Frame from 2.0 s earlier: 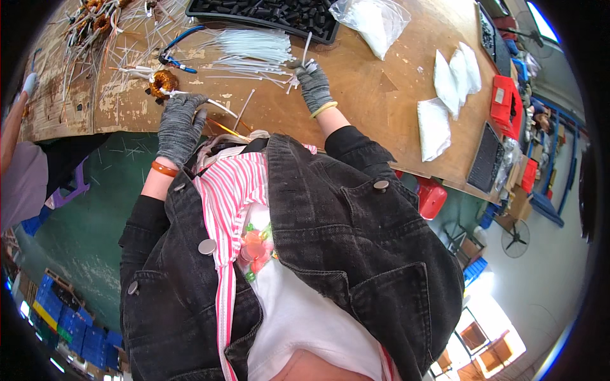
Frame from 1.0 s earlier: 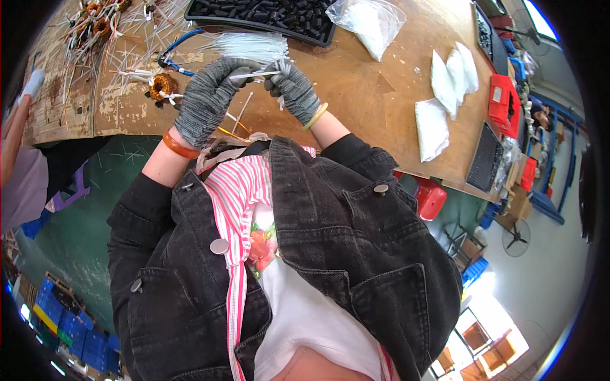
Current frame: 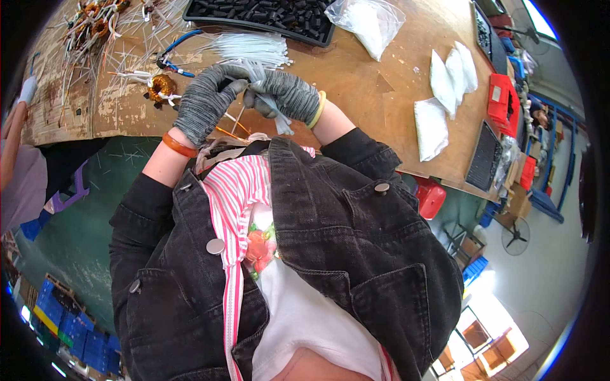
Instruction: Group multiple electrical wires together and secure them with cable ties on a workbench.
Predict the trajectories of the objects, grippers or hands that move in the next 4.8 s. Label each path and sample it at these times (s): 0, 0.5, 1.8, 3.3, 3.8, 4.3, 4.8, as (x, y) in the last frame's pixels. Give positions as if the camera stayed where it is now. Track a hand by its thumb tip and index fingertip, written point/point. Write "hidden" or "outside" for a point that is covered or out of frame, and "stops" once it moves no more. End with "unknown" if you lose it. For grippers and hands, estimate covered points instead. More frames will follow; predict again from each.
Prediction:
bunch of white cable ties: (267, 97) (263, 95) (265, 67) (188, 87) (176, 83) (175, 92) (173, 91)
white cable tie: hidden (226, 79) (145, 99) (166, 111) (162, 111) stops
left hand: (244, 83)/(245, 73) (218, 71)/(220, 65) (120, 120)/(123, 115) (180, 118)/(177, 115) (174, 119)/(172, 116) stops
right hand: (257, 81)/(244, 88) (246, 91)/(241, 98) (264, 74)/(269, 65) (179, 105)/(179, 99) (164, 95)/(171, 92) (174, 104)/(180, 98) (173, 107)/(178, 100)

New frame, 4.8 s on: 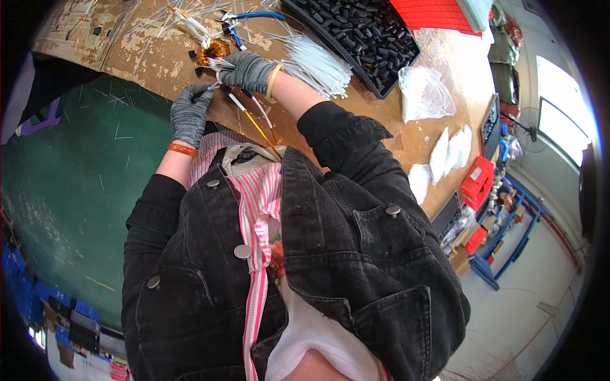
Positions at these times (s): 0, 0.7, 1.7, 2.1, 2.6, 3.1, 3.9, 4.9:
bunch of white cable ties: (227, 66) (224, 73) (239, 79) (271, 82) (275, 74) (268, 80) (242, 68) (241, 75)
white cable tie: (214, 86) (208, 83) (211, 86) (210, 97) stops
white cable tie: hidden hidden hidden hidden (245, 75) (238, 88) (227, 93) (223, 92)
left hand: (210, 92)/(207, 87) (203, 92)/(199, 87) (185, 77)/(194, 77) (205, 97)/(199, 90) (226, 97)/(222, 92) (230, 106)/(227, 101) (221, 102)/(216, 97) (222, 97)/(218, 91)
right hand: (221, 83)/(226, 77) (212, 84)/(208, 76) (226, 95)/(234, 88) (263, 56)/(250, 64) (265, 44)/(248, 56) (251, 67)/(254, 80) (224, 78)/(231, 77) (227, 87)/(225, 82)

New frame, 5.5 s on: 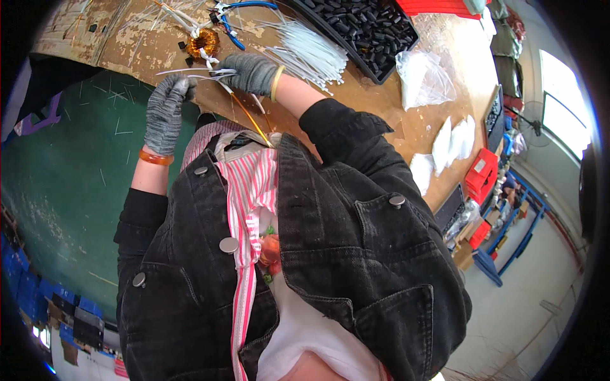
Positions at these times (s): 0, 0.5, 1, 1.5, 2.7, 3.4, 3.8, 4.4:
copper coil with sleeved wires: (202, 43) (200, 43) (199, 43) (189, 39) (184, 50) stops
bunch of white cable ties: (227, 72) (217, 79) (255, 85) (266, 80) (238, 85) (255, 68) (262, 68) (250, 65)
white cable tie: (201, 77) (198, 80) (202, 91) (202, 91) (202, 91) hidden hidden hidden
white cable tie: hidden hidden hidden hidden hidden (239, 85) (224, 78) (219, 83)
left hand: (184, 81)/(194, 82) (189, 84)/(198, 88) (210, 71)/(203, 61) (206, 55)/(209, 52) (191, 93)/(190, 88) (230, 98)/(224, 95) (209, 87)/(210, 85) (213, 93)/(211, 86)
right hand: (222, 83)/(219, 75) (216, 89)/(220, 78) (243, 87)/(250, 86) (250, 89)/(251, 96) (222, 92)/(234, 98) (258, 39)/(240, 47) (242, 51)/(236, 66) (234, 64)/(231, 73)

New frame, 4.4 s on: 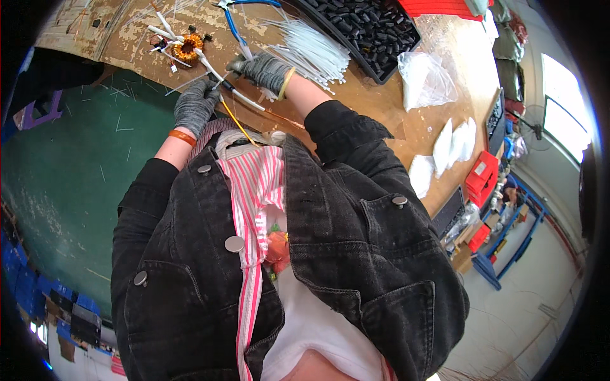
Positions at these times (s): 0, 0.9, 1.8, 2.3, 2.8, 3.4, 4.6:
bunch of white cable ties: (253, 64) (233, 64) (230, 64) (229, 64) (227, 63) (218, 78) (257, 70)
white cable tie: (221, 81) (216, 82) (215, 81) (215, 80) (211, 76) (199, 86) (196, 91)
left hand: (215, 91)/(213, 84) (212, 91)/(208, 86) (211, 89)/(208, 82) (210, 88)/(207, 81) (209, 85)/(206, 78) (196, 86)/(201, 84) (236, 100)/(231, 98)
right hand: (237, 62)/(233, 71) (222, 77)/(228, 70) (222, 79)/(226, 70) (219, 78)/(225, 70) (217, 77)/(214, 72) (216, 91)/(219, 79) (266, 34)/(245, 44)

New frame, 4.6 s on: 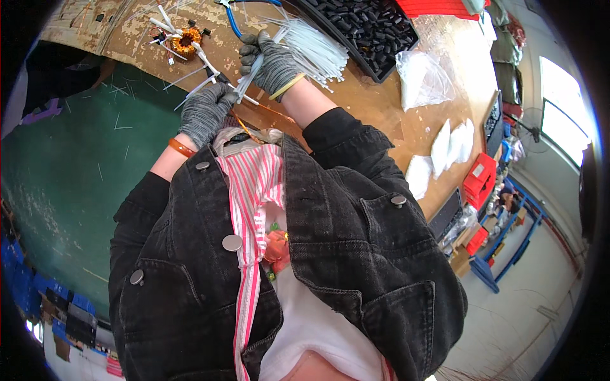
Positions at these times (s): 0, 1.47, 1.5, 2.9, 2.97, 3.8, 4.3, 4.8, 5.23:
bunch of white cable ties: (255, 67) (251, 60) (252, 60) (231, 70) (229, 70) (235, 77) (236, 79) (284, 49) (289, 59)
white cable tie: (242, 86) (228, 82) (228, 82) (219, 87) (219, 87) (202, 83) (205, 85) (206, 101) (206, 101)
left hand: (234, 96)/(229, 94) (221, 96)/(217, 89) (221, 96)/(217, 89) (219, 91)/(216, 83) (219, 89)/(216, 82) (189, 86)/(200, 84) (197, 86)/(208, 85) (161, 99)/(171, 97) (207, 94)/(220, 92)
right hand: (266, 31)/(245, 41) (240, 71)/(236, 70) (239, 70)/(235, 67) (225, 82)/(221, 75) (225, 81)/(220, 75) (229, 86)/(230, 77) (231, 84)/(231, 78) (279, 54)/(292, 39) (240, 102)/(247, 96)

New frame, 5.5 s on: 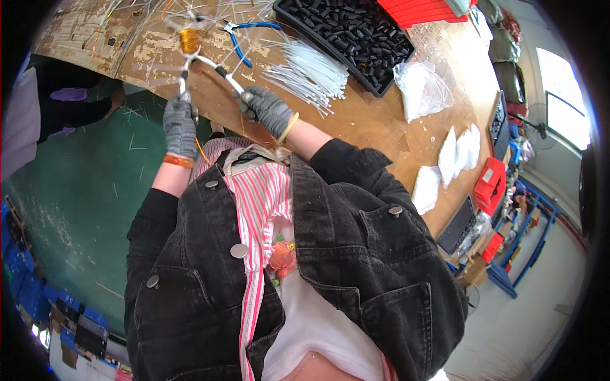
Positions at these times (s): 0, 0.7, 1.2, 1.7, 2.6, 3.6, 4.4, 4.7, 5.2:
copper coil with sleeved wires: (189, 41) (175, 15) (165, 11) (169, 13) (177, 17) (177, 16) (177, 16) (175, 20) (180, 23)
blue-handled cutters: (241, 35) (241, 35) (237, 35) (245, 30) (206, 59) (210, 62) (202, 60) (197, 62) (196, 53)
left hand: (187, 94)/(190, 97) (185, 65)/(196, 64) (168, 65)/(185, 63) (172, 65)/(189, 63) (173, 74)/(184, 71) (170, 73)/(182, 69) (170, 73)/(183, 68) (169, 75)/(181, 71) (189, 83)/(194, 84)
right hand: (244, 95)/(236, 99) (241, 57)/(250, 26) (248, 48)/(256, 32) (238, 38)/(245, 45) (219, 70)/(217, 47) (209, 73)/(218, 64) (202, 71)/(209, 59) (195, 71)/(200, 66) (205, 62)/(204, 41)

